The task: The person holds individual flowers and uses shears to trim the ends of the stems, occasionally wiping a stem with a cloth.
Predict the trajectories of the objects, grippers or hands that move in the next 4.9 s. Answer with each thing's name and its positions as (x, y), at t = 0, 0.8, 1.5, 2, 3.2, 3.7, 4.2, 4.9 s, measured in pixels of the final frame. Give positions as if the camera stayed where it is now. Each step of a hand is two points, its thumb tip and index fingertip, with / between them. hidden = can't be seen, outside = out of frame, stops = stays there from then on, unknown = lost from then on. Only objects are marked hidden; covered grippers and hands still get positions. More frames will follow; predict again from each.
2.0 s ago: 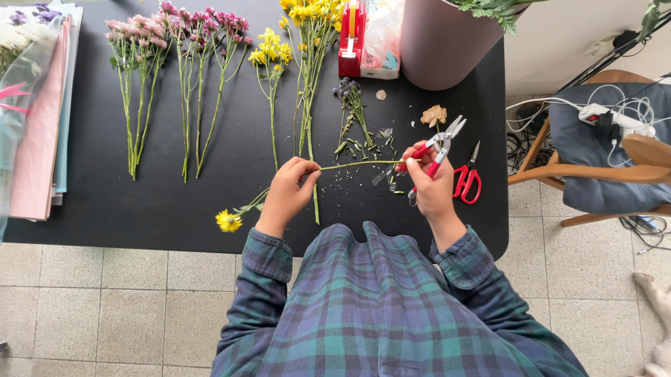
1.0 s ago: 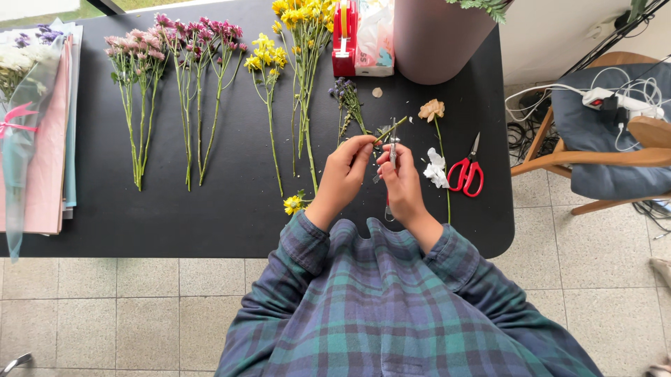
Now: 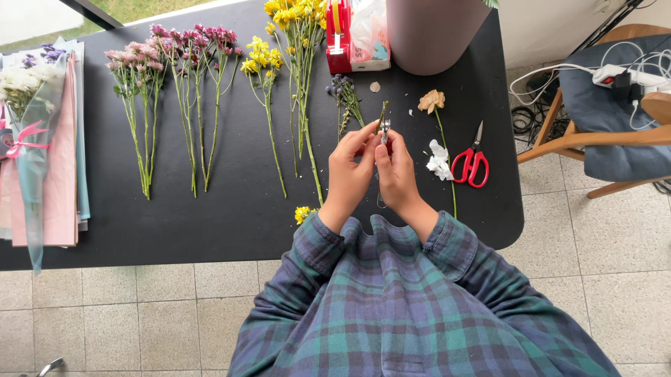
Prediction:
yellow flower stem: (341, 173) (344, 175) (345, 176) (343, 178) (318, 192) (278, 201) (296, 196) (293, 194)
red-handled pruning shears: (384, 138) (385, 138) (388, 137) (389, 136) (409, 160) (401, 166) (408, 163) (401, 167)
left hand: (376, 138)/(377, 121) (377, 144)/(381, 116) (379, 148)/(385, 120) (377, 152)/(385, 126) (357, 162)/(367, 144) (356, 162)/(364, 154) (349, 162)/(357, 157) (348, 166)/(359, 156)
right hand: (382, 147)/(377, 133) (385, 147)/(378, 144) (387, 148)/(381, 150) (391, 147)/(385, 154) (402, 177)/(427, 145) (391, 179)/(419, 164) (399, 176)/(422, 165) (396, 184)/(418, 159)

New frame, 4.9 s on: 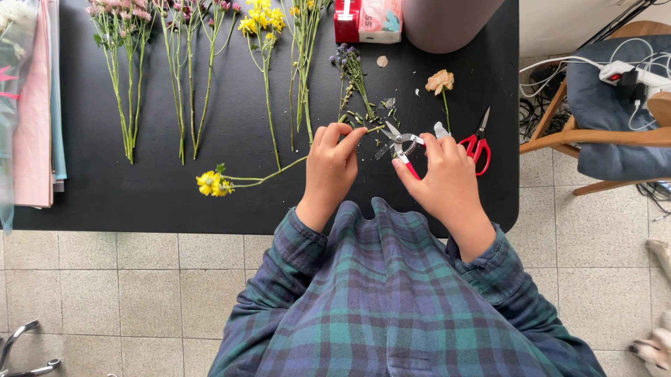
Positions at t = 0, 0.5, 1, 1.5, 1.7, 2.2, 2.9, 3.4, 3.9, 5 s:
yellow flower stem: (290, 165) (264, 158) (283, 169) (280, 170) (280, 167) (277, 157) (269, 168) (270, 159) (258, 159) (271, 148)
red-handled pruning shears: (406, 146) (394, 149) (409, 150) (409, 157) (410, 161) (413, 159) (404, 149) (409, 155) (407, 157) (409, 160)
left hand: (351, 141)/(363, 131) (359, 138)/(364, 141) (337, 142)/(350, 135) (345, 146)/(356, 138) (352, 146)/(355, 139) (355, 144)/(362, 143) (350, 140)/(358, 140) (355, 143)/(362, 142) (353, 142)/(363, 142) (344, 137)/(349, 141)
right hand: (399, 164)/(424, 139) (389, 160)/(415, 153) (402, 169)/(422, 146) (409, 175)/(424, 145) (411, 177)/(427, 150) (418, 174)/(433, 148) (397, 165)/(419, 155) (408, 177)/(423, 140) (404, 176)/(413, 148) (408, 180)/(421, 139)

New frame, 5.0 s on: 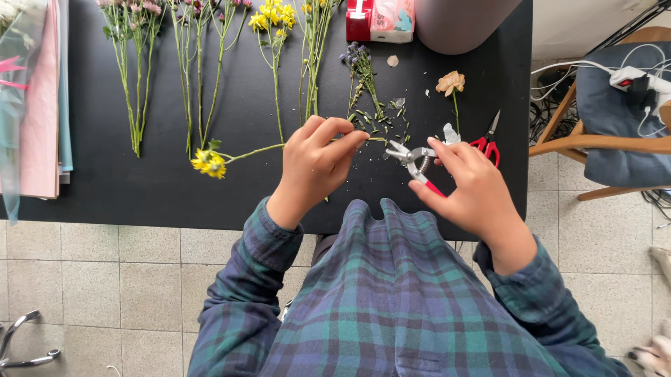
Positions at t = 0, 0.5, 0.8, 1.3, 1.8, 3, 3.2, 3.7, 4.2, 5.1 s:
yellow flower stem: (281, 146) (275, 145) (264, 144) (273, 152) (284, 176) (234, 136) (259, 100) (291, 70) (281, 69) (285, 73)
red-handled pruning shears: (417, 161) (419, 165) (415, 167) (425, 161) (425, 148) (458, 169) (444, 168) (390, 179) (348, 190) (343, 200)
left hand: (354, 136)/(359, 141) (362, 140)/(367, 145) (363, 142)/(369, 147) (356, 135)/(361, 136) (377, 136)/(382, 148) (350, 196)/(348, 198) (337, 188)/(336, 190) (302, 167)/(302, 167) (288, 149)/(288, 149) (295, 105)/(280, 83)
right hand: (417, 180)/(431, 140) (418, 183)/(435, 139) (413, 190)/(424, 149) (417, 185)/(433, 138) (412, 165)/(440, 124) (445, 178)/(459, 163) (427, 178)/(443, 164) (376, 186)/(390, 177) (330, 194)/(348, 189) (322, 202)/(343, 199)

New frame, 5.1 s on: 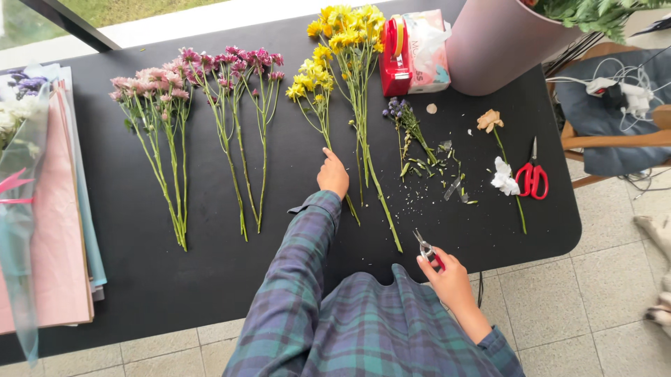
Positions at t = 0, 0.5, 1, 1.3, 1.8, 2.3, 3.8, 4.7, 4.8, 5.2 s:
yellow flower stem: (327, 136) (349, 183) stops
red-handled pruning shears: (428, 251) (429, 238) (419, 225) (427, 233) (457, 211) (467, 207) (450, 157) stops
magenta flower stem: (263, 131) (263, 131) (265, 131) (258, 130) (229, 142) (273, 223) (353, 274) stops
crumpled white cloth: (504, 178) (504, 178) (504, 178) (504, 178) (504, 178) (504, 178) (502, 188) (404, 256) stops
left hand: (340, 164)/(323, 146) (330, 145)/(308, 132) (270, 182)/(263, 174) (274, 175)/(275, 168) (288, 205)/(289, 199) (358, 245)/(356, 241) (397, 260)/(393, 257) (384, 267)/(379, 249) stops
right hand: (418, 260)/(430, 251) (424, 247)/(431, 240) (409, 234)/(424, 224) (416, 239)/(432, 231) (446, 221)/(469, 205) (453, 215)/(469, 192) (503, 199)/(505, 188) (398, 272)/(395, 256) (398, 271)/(395, 257) (401, 267)/(391, 261)

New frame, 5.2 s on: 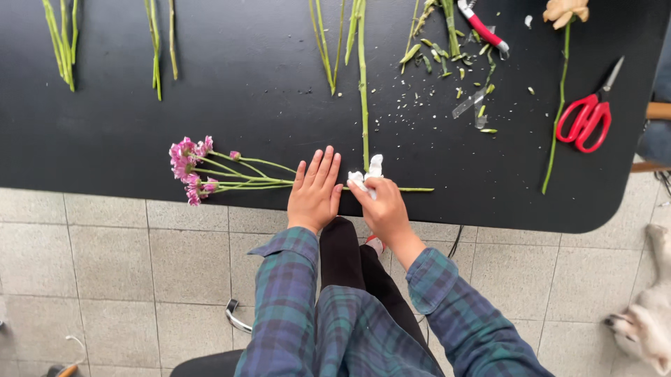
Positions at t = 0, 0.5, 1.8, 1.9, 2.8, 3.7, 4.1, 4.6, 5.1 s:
crumpled white cloth: (367, 175) (371, 173) (435, 180) (439, 180) (450, 188) (364, 180) (418, 179) (398, 181) (404, 178)
right hand: (364, 191)/(352, 180) (364, 188)/(365, 182) (429, 184)/(425, 186) (432, 184)/(428, 186) (440, 190)/(433, 190) (366, 192)/(358, 190) (414, 186)/(409, 187) (395, 188)/(390, 186) (399, 185)/(393, 183)

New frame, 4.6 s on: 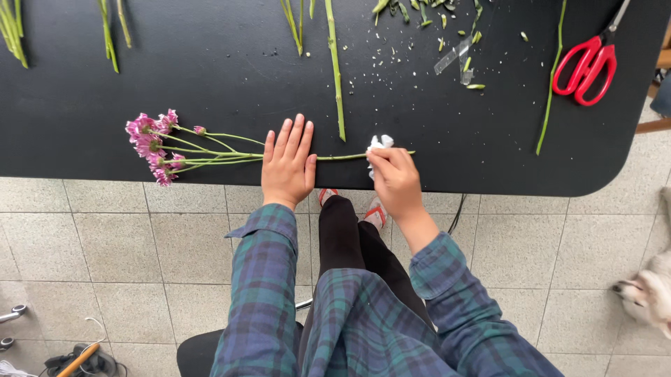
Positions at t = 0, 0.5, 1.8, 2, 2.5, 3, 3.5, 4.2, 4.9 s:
red-handled pruning shears: outside outside outside outside outside outside (541, 54) (460, 22) outside
magenta flower stem: (264, 157) (266, 156) (266, 154) (266, 154) (266, 155) (267, 153) (279, 144) (339, 48) (362, 17)
crumpled white cloth: (379, 149) (385, 144) (525, 64) stops
right hand: (374, 155)/(368, 154) (377, 152)/(371, 150) outside outside unknown

